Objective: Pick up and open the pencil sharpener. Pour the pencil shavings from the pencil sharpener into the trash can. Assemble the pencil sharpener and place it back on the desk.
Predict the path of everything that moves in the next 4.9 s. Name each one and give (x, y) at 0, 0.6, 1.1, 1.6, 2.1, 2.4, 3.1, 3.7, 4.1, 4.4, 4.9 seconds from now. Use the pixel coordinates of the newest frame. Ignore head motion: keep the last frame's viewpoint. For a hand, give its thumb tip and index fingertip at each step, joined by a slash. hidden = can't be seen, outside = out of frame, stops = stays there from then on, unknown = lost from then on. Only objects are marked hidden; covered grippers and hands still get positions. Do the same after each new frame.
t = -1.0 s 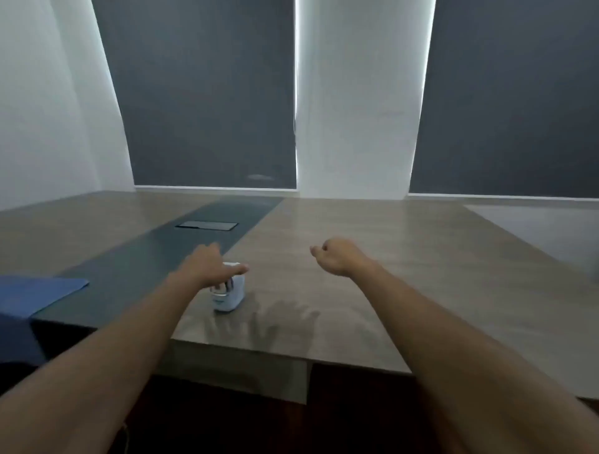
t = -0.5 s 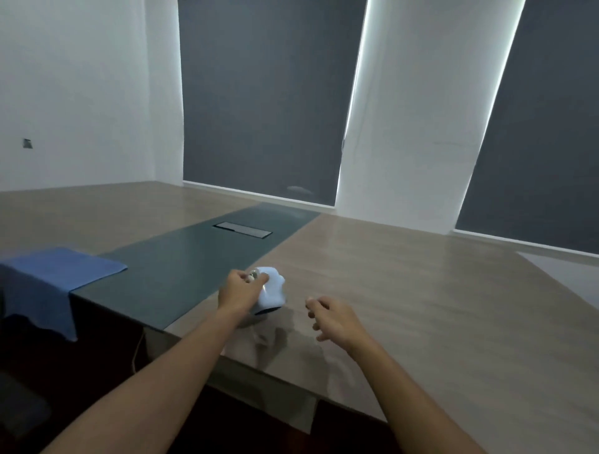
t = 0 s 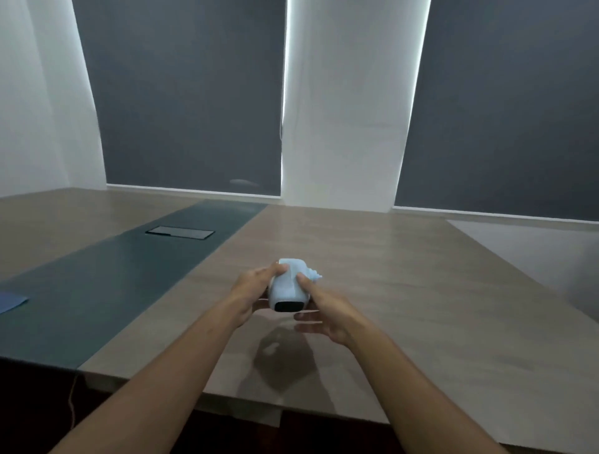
light blue pencil sharpener: (290, 286) (312, 286) (302, 302) hidden hidden hidden hidden hidden hidden hidden (305, 311)
translucent blue shavings drawer: hidden (359, 295) (387, 305) outside outside outside outside outside outside outside outside
left hand: (286, 268)/(287, 273) (311, 279)/(299, 270) (319, 287)/(291, 265) outside outside outside outside outside outside unknown
right hand: (296, 274)/(292, 293) (368, 285)/(363, 291) (392, 312)/(397, 300) outside outside outside outside outside outside unknown

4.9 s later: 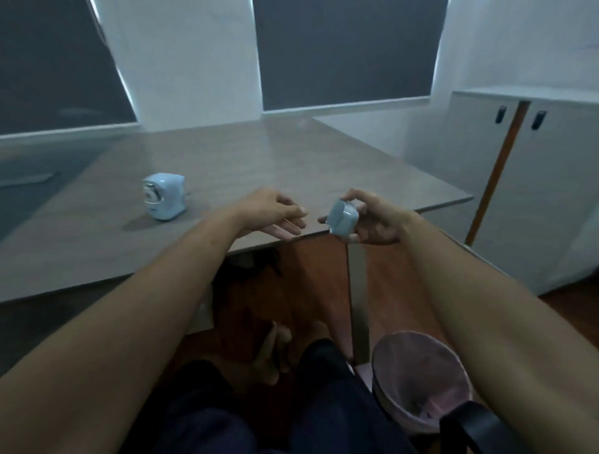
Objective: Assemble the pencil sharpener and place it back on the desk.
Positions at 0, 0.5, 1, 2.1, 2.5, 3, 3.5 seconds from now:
light blue pencil sharpener: (165, 197) (165, 197) (159, 192) (179, 174) (169, 172) (67, 200) (30, 228)
translucent blue shavings drawer: (343, 218) (249, 187) (206, 189) (206, 174) hidden hidden hidden
left hand: (305, 214)/(301, 218) (178, 175)/(172, 176) (177, 191)/(143, 180) (173, 158)/(171, 170) (165, 157)/(155, 167) (83, 188)/(46, 191) (54, 220)/(1, 217)
right hand: (338, 200)/(323, 221) (245, 167)/(243, 183) (205, 180)/(210, 179) (203, 165)/(206, 176) (186, 160)/(188, 179) (132, 184)/(140, 196) (132, 189)/(139, 201)

